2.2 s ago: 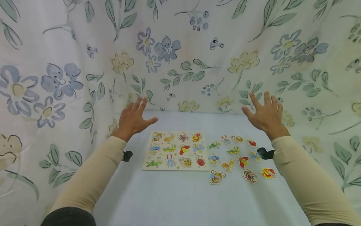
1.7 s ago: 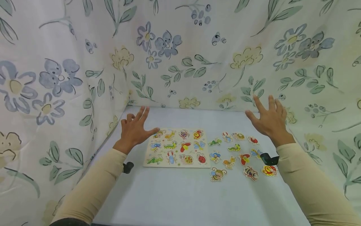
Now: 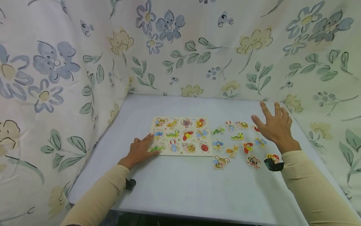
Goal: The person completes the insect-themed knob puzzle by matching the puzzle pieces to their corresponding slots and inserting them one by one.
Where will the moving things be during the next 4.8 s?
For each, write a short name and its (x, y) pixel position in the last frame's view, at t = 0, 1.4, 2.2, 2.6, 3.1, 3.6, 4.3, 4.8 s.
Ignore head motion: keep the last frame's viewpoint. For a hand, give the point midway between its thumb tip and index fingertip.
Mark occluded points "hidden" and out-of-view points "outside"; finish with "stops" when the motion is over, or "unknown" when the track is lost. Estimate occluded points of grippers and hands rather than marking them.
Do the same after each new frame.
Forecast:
striped bee puzzle piece: (220, 163) (220, 163) (218, 162) (218, 159) (210, 142) (199, 126) (183, 120) (171, 120)

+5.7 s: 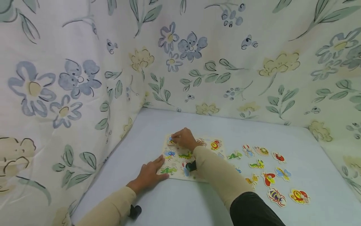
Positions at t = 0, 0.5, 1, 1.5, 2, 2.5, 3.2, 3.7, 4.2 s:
right hand: (171, 138) (169, 141) (170, 140) (169, 140) (173, 136) (185, 137) (222, 150) (247, 167) (258, 175)

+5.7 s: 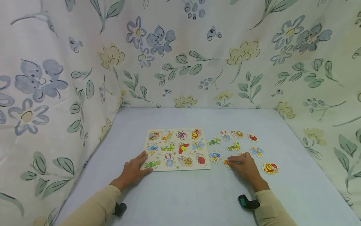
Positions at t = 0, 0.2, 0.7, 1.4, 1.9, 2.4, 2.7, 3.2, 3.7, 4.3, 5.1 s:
orange ant puzzle piece: (227, 163) (227, 162) (220, 151) (197, 132) (181, 128) (170, 127) (166, 131) (164, 137) (163, 139) (164, 138) (166, 136)
right hand: (228, 163) (228, 162) (221, 150) (196, 132) (182, 127) (170, 126) (166, 129) (164, 135) (163, 137) (162, 138) (167, 131)

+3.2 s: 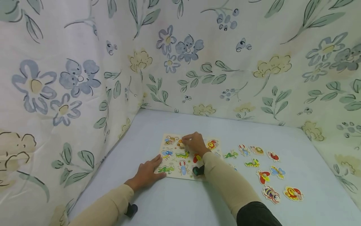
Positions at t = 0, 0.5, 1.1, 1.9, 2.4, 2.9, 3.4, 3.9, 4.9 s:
right hand: (181, 141) (180, 143) (179, 143) (185, 137) (198, 137) (214, 143) (242, 156) (268, 170) (274, 187)

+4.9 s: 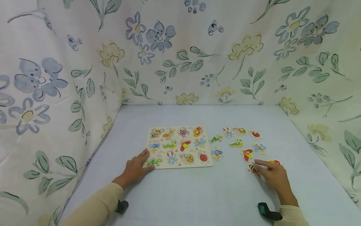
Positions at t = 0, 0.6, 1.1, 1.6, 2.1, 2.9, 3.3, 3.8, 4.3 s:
striped spider puzzle piece: (254, 169) (253, 168) (251, 159) (241, 142) (224, 130) (196, 121) (188, 121) (182, 124) (181, 130)
right hand: (255, 165) (255, 169) (254, 159) (243, 141) (225, 128) (197, 120) (188, 119) (182, 122) (180, 127)

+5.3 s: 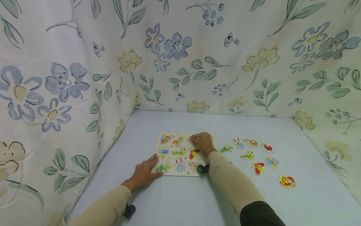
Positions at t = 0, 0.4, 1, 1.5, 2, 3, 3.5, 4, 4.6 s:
right hand: (191, 139) (191, 139) (191, 139) (191, 138) (199, 135) (248, 145) (276, 157) (289, 167) (293, 177)

